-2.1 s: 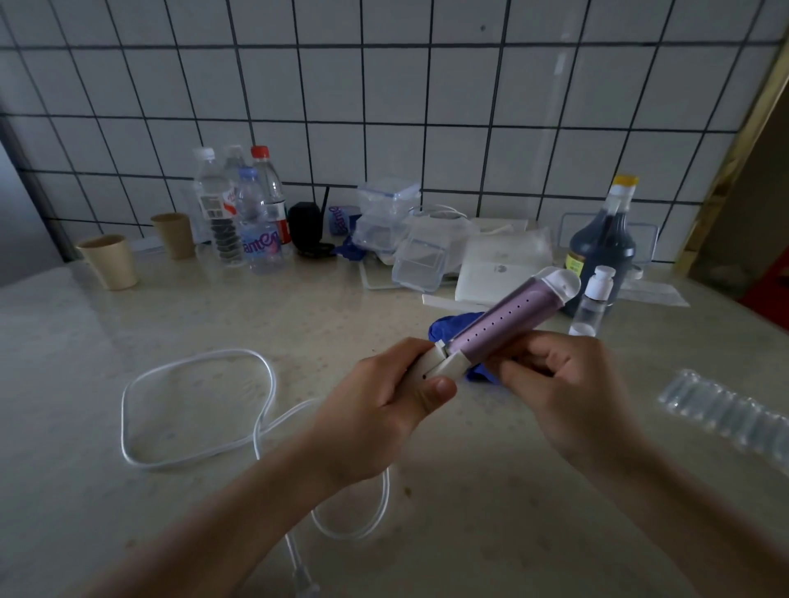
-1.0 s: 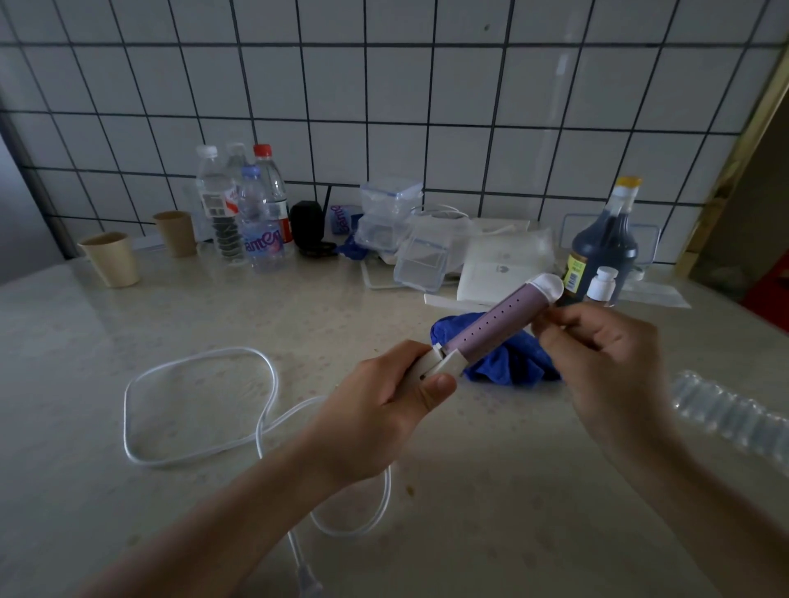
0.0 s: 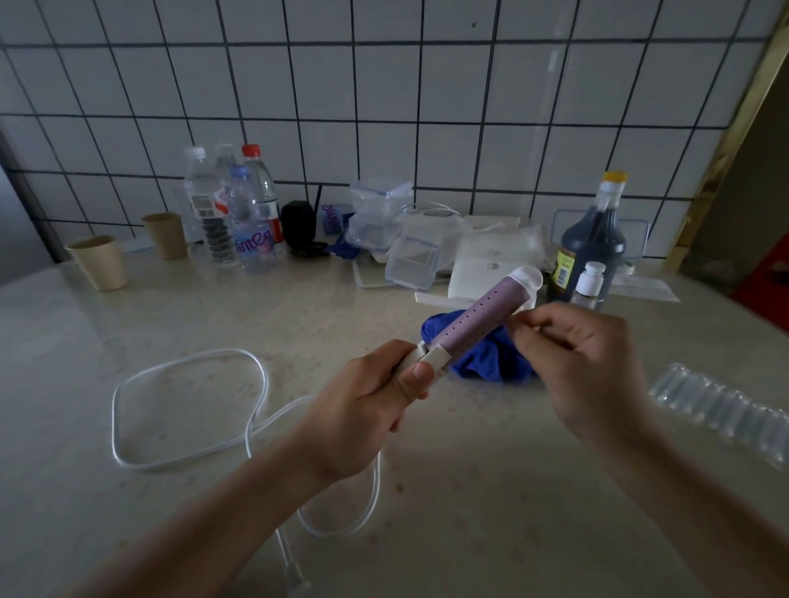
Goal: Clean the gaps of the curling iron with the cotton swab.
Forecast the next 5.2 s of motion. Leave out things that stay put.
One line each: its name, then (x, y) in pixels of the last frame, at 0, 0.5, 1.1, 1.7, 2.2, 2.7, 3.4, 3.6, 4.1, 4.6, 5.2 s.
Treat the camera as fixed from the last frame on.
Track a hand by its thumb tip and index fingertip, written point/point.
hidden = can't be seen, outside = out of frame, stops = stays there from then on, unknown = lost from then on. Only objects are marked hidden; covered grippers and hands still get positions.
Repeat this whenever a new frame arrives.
pink and white curling iron with cord: (430, 355) (431, 354) (426, 350) (429, 353) (431, 349) (423, 345) (411, 345) (411, 342) (339, 308) (348, 309) (349, 307)
cotton swab: (513, 319) (453, 369) (483, 339) (457, 364) (480, 348) (517, 309) (477, 337) (506, 313) (469, 348) (463, 351) (462, 351)
left hand: (428, 359)/(425, 384) (428, 356)/(427, 379) (422, 351)/(421, 379) (424, 356)/(424, 378) (425, 351)/(426, 375) (417, 346)/(416, 373) (404, 347)/(398, 386) (404, 344)/(395, 384) (336, 300)/(371, 329) (342, 298)/(382, 334) (339, 292)/(377, 336)
right hand: (509, 325)/(504, 339) (460, 375)/(459, 393) (485, 350)/(476, 359) (456, 379)/(456, 399) (486, 356)/(474, 359) (523, 320)/(512, 314) (484, 341)/(475, 346) (514, 325)/(504, 325) (478, 353)/(470, 354) (475, 358)/(469, 363) (474, 358)/(469, 363)

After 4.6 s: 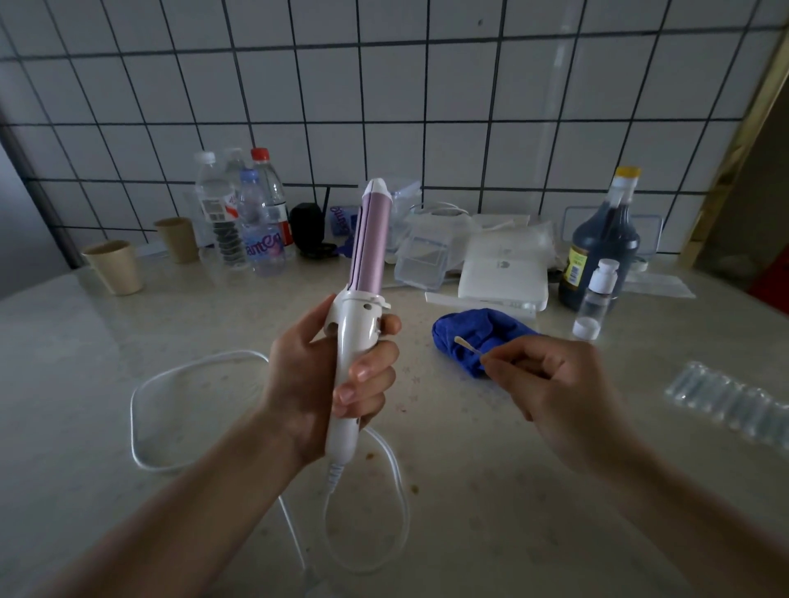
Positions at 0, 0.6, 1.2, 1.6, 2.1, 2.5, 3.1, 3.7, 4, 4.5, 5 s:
pink and white curling iron with cord: (360, 311) (361, 308) (388, 319) (432, 340) (442, 359) (443, 362) (444, 354) (446, 352) (440, 350) (448, 352) (448, 351)
cotton swab: (476, 351) (475, 351) (479, 337) (525, 299) (490, 352) (493, 347) (518, 321) hidden hidden hidden hidden
left hand: (354, 300)/(395, 335) (352, 294)/(390, 337) (367, 301)/(429, 333) (410, 329)/(446, 360) (434, 347)/(443, 389) (434, 356)/(450, 391) (446, 365)/(438, 394) (456, 368)/(443, 372) (454, 364)/(444, 371) (447, 366)/(440, 389) (446, 365)/(441, 385)
right hand: (488, 358)/(483, 363) (487, 358)/(482, 363) (488, 344)/(484, 341) (532, 316)/(528, 317) (496, 358)/(489, 361) (495, 356)/(492, 361) (522, 330)/(514, 332) (503, 346)/(497, 351) (487, 357)/(476, 356) (511, 335)/(502, 324) (538, 315)/(527, 294)

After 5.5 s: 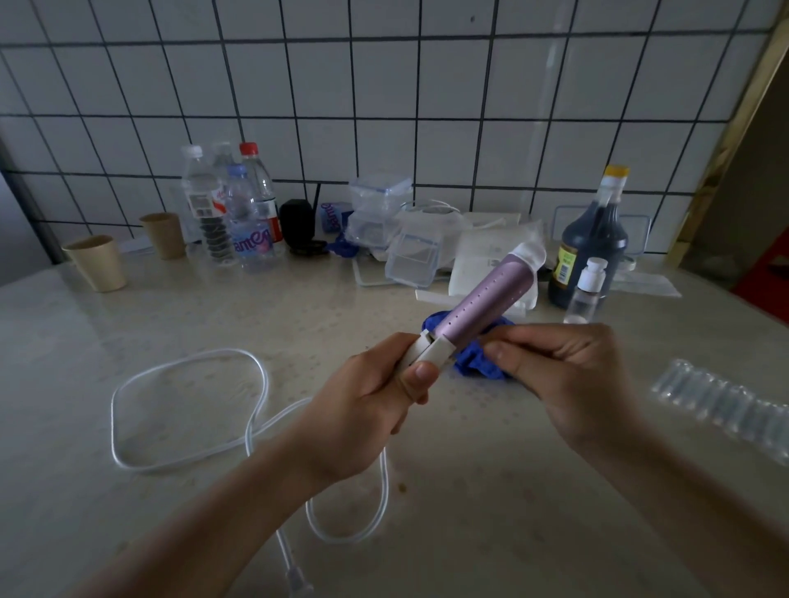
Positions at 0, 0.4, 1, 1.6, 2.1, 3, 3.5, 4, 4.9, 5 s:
pink and white curling iron with cord: (432, 348) (433, 347) (433, 353) (431, 352) (429, 356) (427, 357) (426, 361) (425, 364) (343, 373) (337, 380)
cotton swab: hidden hidden hidden hidden (454, 360) (493, 328) (512, 308) (472, 341) (511, 425) (522, 446)
left hand: (434, 358)/(432, 381) (431, 358)/(434, 378) (435, 361)/(422, 392) (414, 344)/(415, 389) (406, 341)/(423, 391) (402, 339)/(430, 383) (398, 337)/(443, 392) (398, 341)/(441, 393) (318, 418)/(347, 372) (327, 429)/(341, 363)
right hand: (487, 346)/(477, 332) (487, 345)/(478, 328) (522, 311)/(516, 308) (471, 356)/(462, 360) (467, 363)/(455, 371) (497, 335)/(486, 330) (517, 317)/(505, 322) (479, 354)/(471, 361) (504, 409)/(508, 420) (524, 448)/(519, 447)

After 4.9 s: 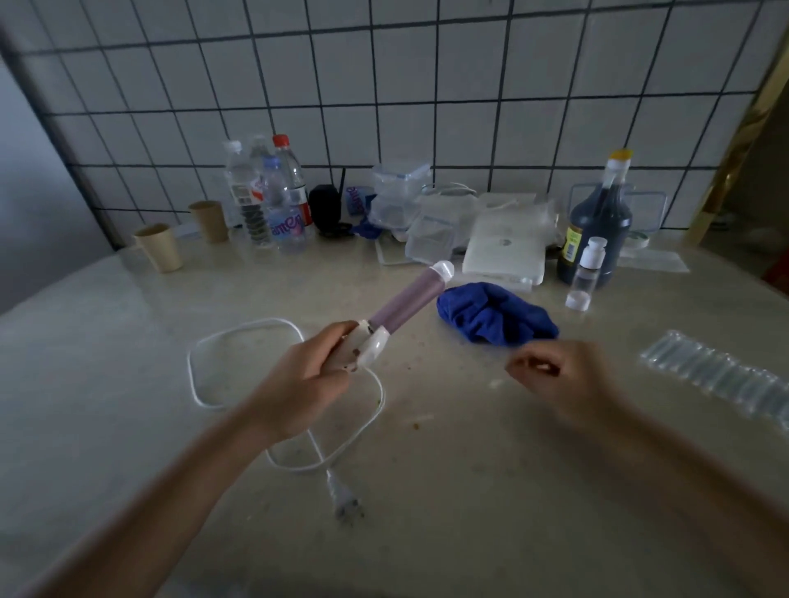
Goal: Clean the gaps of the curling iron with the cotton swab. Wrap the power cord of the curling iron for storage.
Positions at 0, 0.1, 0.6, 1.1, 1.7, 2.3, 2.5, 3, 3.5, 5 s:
pink and white curling iron with cord: (369, 335) (364, 340) (418, 276) (361, 282) (281, 336) (307, 286) (320, 282) (292, 337) (277, 348) (215, 271)
cotton swab: (507, 380) (516, 397) (521, 408) stops
left hand: (350, 369)/(371, 335) (357, 377)/(367, 328) (400, 316)/(409, 268) (332, 318)/(345, 268) (272, 392)/(285, 332) (262, 327)/(286, 290) (291, 322)/(305, 278) (227, 366)/(269, 315) (255, 364)/(273, 354) (122, 315)/(168, 310)
right hand: (503, 368)/(505, 376) (520, 401)/(514, 398) (286, 450)/(279, 412) (372, 360)/(377, 371) (398, 279)/(404, 278) (368, 340)/(360, 352) (306, 378)/(307, 397) (403, 273)/(398, 277) (297, 361)/(293, 371) (336, 308)/(350, 331)

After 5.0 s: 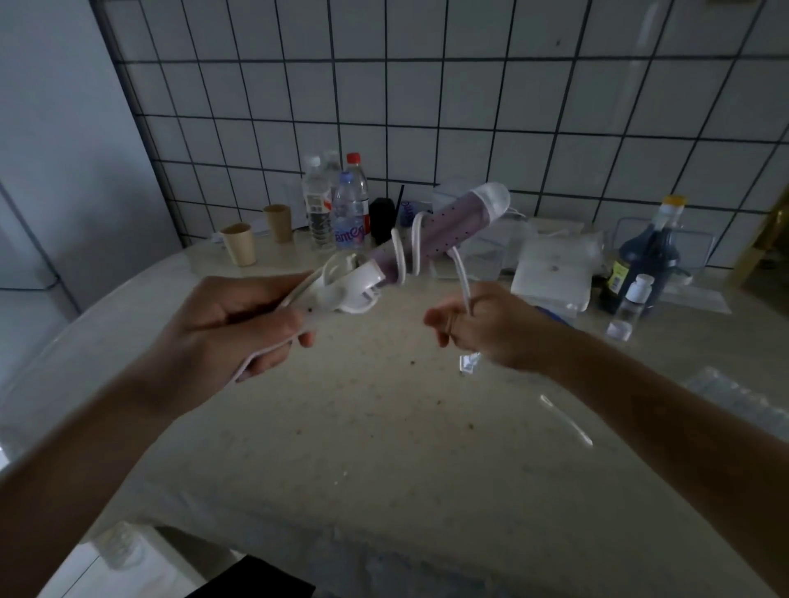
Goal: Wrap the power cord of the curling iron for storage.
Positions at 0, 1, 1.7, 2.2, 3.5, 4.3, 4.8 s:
pink and white curling iron with cord: (349, 286) (350, 299) (364, 307) (389, 381) (498, 442) (498, 461) (496, 437)
left hand: (299, 316)/(333, 316) (311, 318)/(341, 318) (317, 332)/(349, 299) (346, 384)/(378, 379) (376, 439)/(357, 392) (379, 456)/(353, 410) (375, 427)/(352, 385)
right hand: (425, 321)/(436, 341) (406, 353)/(415, 351) (432, 301)/(431, 339) (427, 334)/(426, 336) (477, 448)/(494, 442) (477, 482)/(499, 446) (471, 438)/(497, 416)

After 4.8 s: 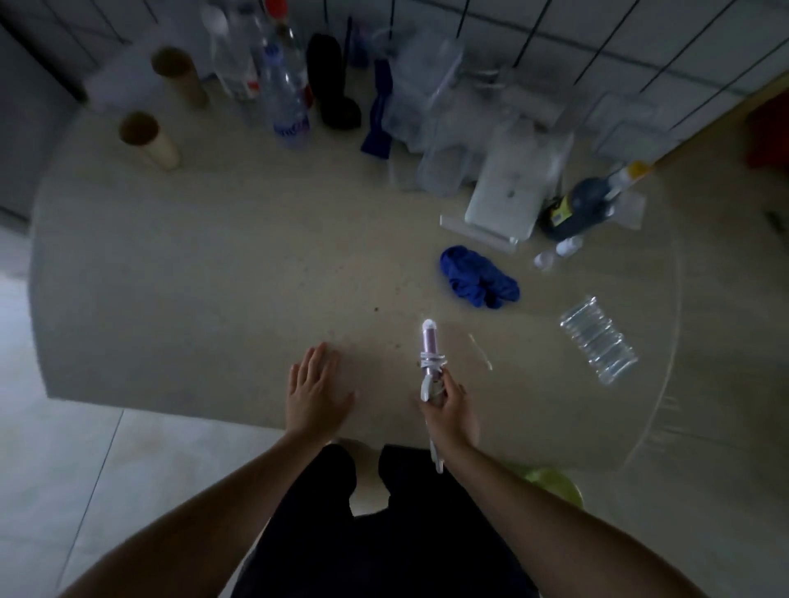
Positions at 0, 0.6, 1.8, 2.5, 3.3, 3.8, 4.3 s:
pink and white curling iron with cord: (433, 387) (467, 412) (185, 401) outside outside hidden hidden
left hand: (357, 391)/(334, 350) (280, 420)/(274, 399) outside outside unknown
right hand: (418, 393)/(436, 365) (449, 441)/(453, 421) (204, 437)/(160, 400) outside outside unknown

